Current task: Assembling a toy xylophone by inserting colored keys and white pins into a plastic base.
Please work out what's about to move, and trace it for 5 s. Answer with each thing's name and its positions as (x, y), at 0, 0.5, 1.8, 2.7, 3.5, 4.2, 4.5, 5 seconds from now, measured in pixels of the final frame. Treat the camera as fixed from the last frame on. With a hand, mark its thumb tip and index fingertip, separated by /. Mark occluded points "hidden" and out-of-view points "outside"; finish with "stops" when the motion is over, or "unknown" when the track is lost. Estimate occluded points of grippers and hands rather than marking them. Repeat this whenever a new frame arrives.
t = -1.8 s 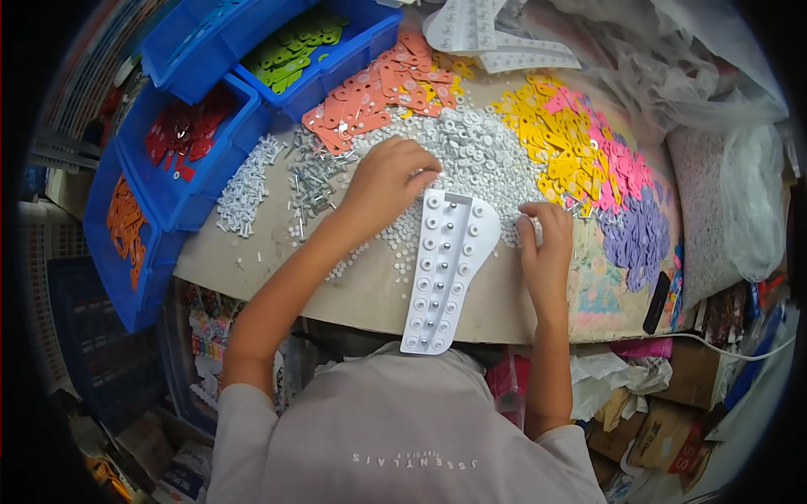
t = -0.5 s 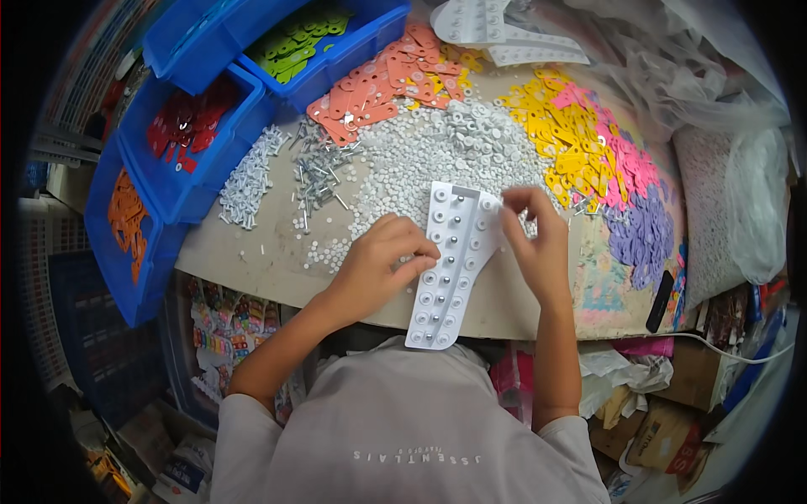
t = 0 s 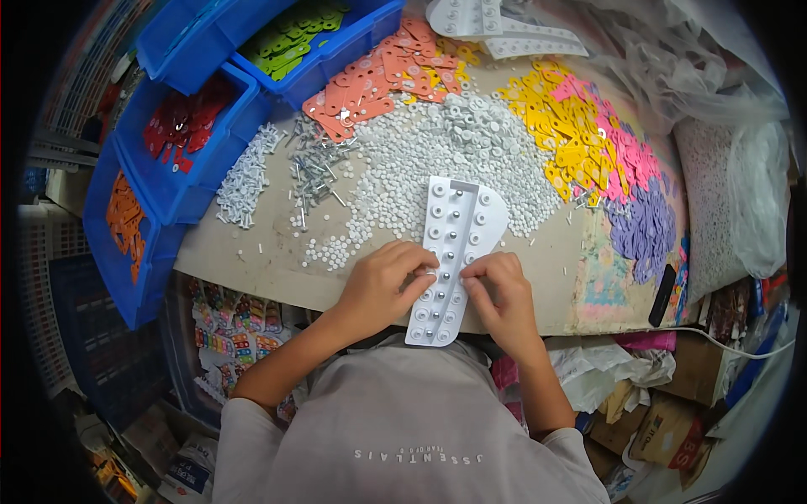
left hand: (431, 280)/(429, 272) (431, 252)/(426, 245) (420, 299)/(424, 291) (423, 302)/(426, 291) (412, 272)/(411, 265) (438, 130)/(436, 124) (438, 173)/(435, 162) (420, 314)/(420, 309)
right hand: (471, 283)/(471, 276) (469, 281)/(473, 274) (494, 281)/(496, 276) (464, 311)/(461, 296) (460, 301)/(464, 297) (495, 153)/(498, 149) (488, 155)/(492, 150) (532, 234)/(534, 229)

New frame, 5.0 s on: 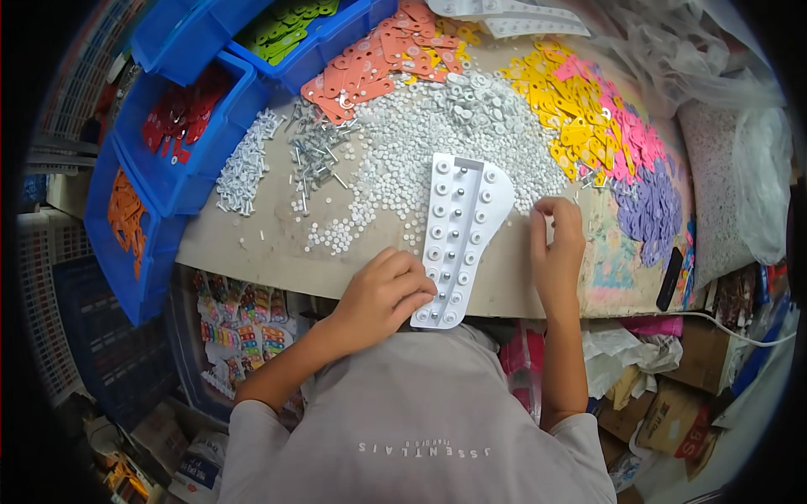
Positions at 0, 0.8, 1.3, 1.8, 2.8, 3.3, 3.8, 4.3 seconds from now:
left hand: (426, 297)/(426, 292) (427, 305)/(428, 295) (431, 301)/(431, 293) (400, 137)/(402, 132) (428, 259)/(428, 249) (425, 320)/(427, 313) (423, 320)/(426, 312) (421, 320)/(415, 297)
right hand: (538, 213)/(540, 208) (464, 306)/(463, 300) (466, 302)/(466, 296) (529, 226)/(533, 221) (521, 163)/(520, 154) (464, 322)/(466, 315) (459, 319)/(460, 315) (519, 264)/(522, 250)

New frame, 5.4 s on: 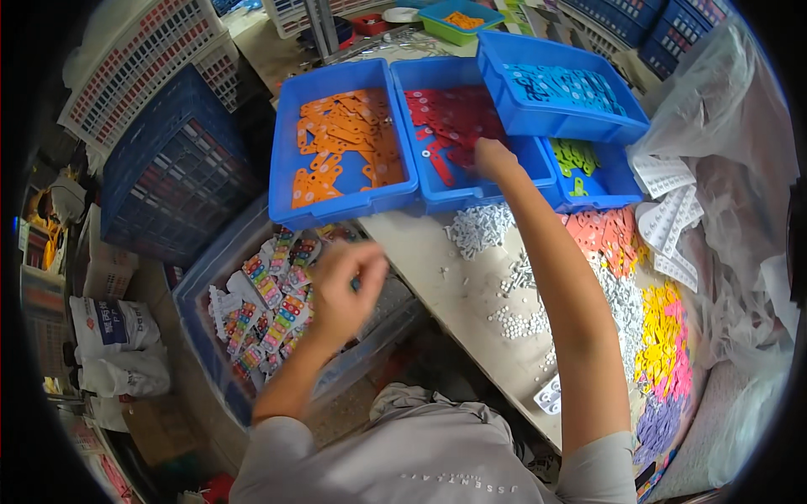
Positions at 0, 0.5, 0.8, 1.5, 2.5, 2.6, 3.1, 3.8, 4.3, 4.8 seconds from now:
red xylophone key: hidden (487, 152) (536, 193) (627, 367) (600, 338) stops
orange xylophone key: hidden hidden hidden (350, 111) (583, 299) (588, 299) (608, 323) stops
left hand: (382, 261)/(379, 250) (383, 166)/(366, 172) (373, 163)/(361, 171) (350, 120)/(348, 120) (569, 304)/(571, 300) (576, 300)/(575, 296) (600, 316)/(598, 309) (624, 291)/(639, 274) (496, 95)/(500, 92) (512, 96)/(518, 83)
right hand: (463, 172)/(478, 156) (483, 154)/(495, 154) (541, 205)/(545, 215) (622, 378)/(623, 378) (609, 347)/(612, 347) (603, 338)/(608, 337) (593, 336)/(625, 324) (594, 337)/(626, 322) (609, 228)/(618, 218) (555, 190)/(574, 179)

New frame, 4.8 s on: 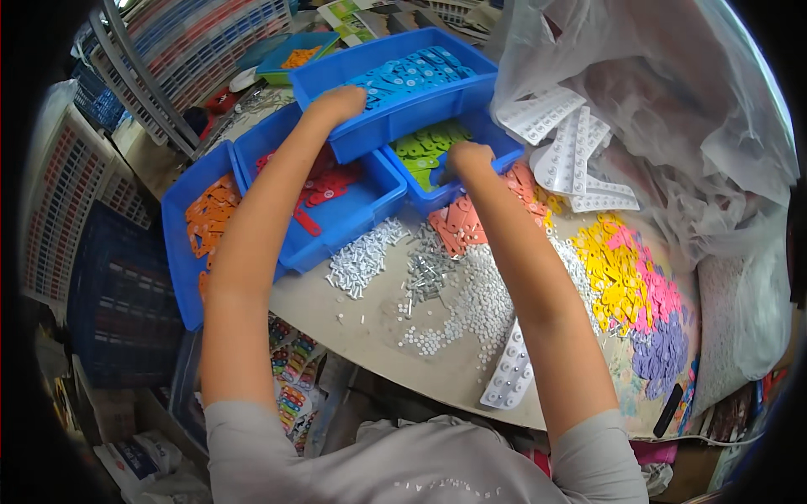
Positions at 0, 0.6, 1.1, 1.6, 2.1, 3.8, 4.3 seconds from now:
green xylophone key: hidden hidden (467, 128) (576, 288) (595, 337) (525, 339) (529, 340)
blue xylophone key: hidden hidden hidden (368, 46) (534, 304) (539, 324) (540, 324)
left hand: (354, 114)/(358, 96) (359, 115)/(359, 90) (349, 110)/(349, 97) (365, 58)/(367, 49) (506, 298)/(505, 300) (519, 322)/(516, 314) (515, 291)/(515, 283)
right hand: (438, 181)/(456, 160) (437, 168)/(437, 163) (461, 134)/(467, 140) (579, 291)/(577, 282) (586, 337)/(588, 337) (527, 337)/(555, 322) (531, 338)/(556, 323)

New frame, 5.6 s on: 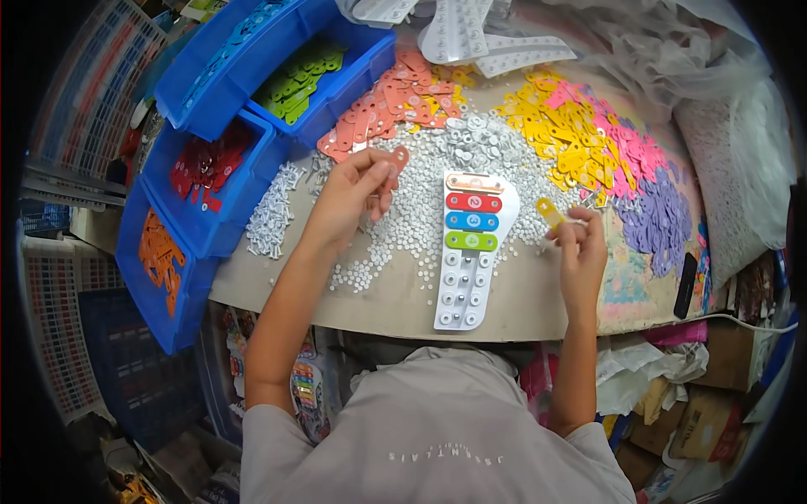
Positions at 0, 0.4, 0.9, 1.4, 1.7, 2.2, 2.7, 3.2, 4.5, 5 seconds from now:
salmon xylophone key: (392, 168) (412, 228) (444, 247) (467, 259) stops
yellow xylophone key: (552, 215) (472, 282) (462, 281) (464, 280) stops
pink xylophone key: hidden hidden hidden hidden hidden hidden hidden (559, 104) (464, 315) (464, 299)
left hand: (387, 161)/(393, 170) (408, 228)/(409, 233) (435, 243)/(443, 241) (451, 253)/(450, 248) (454, 259)/(452, 253) (453, 262)/(447, 250) (409, 291)/(408, 284) (415, 292)/(415, 289) (449, 312)/(442, 284) (443, 296)/(432, 267)
right hand: (565, 223)/(565, 225) (489, 284)/(492, 283) (476, 279)/(488, 275) (475, 280)/(492, 273) (476, 280)/(500, 266) (480, 278)/(498, 267) (550, 108)/(551, 100) (563, 104)/(554, 96) (483, 315)/(493, 305) (480, 294)/(494, 289)

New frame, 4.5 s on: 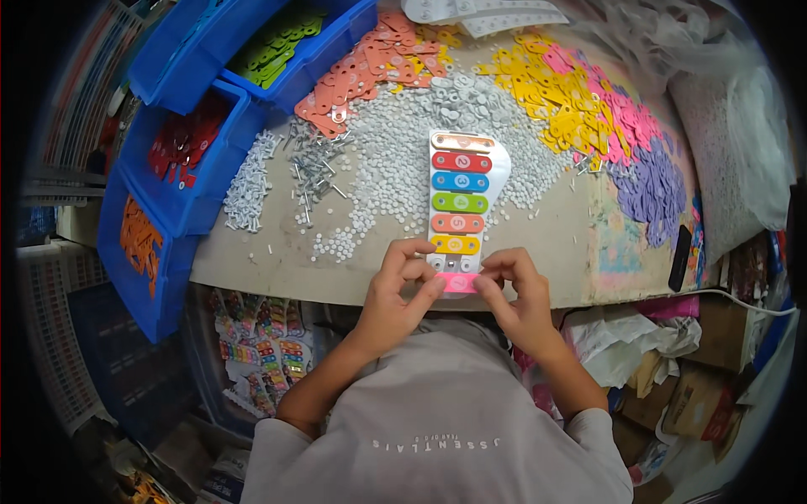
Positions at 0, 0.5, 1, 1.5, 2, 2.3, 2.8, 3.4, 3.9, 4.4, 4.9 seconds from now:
pink xylophone key: (456, 282) (455, 265) stops
purple xylophone key: hidden hidden hidden hidden (605, 201) (482, 271) (453, 302) (454, 280) stops
left hand: (439, 280)/(430, 250) (432, 264)/(420, 233) (434, 304)/(418, 262) (436, 297)/(425, 257) (441, 293)/(427, 251) (438, 293)/(423, 280) (442, 298)/(436, 292) (449, 275)/(433, 255) (266, 225)/(262, 225) (254, 221)/(249, 222) (338, 229)/(334, 223)
right hand: (475, 283)/(486, 272) (471, 260)/(486, 255) (623, 203)/(626, 199) (631, 180)/(635, 179) (617, 202)/(611, 197) (493, 279)/(491, 261) (469, 299)/(474, 284) (481, 275)/(492, 278) (493, 263)/(498, 272) (593, 194)/(596, 194) (613, 174)/(617, 172)

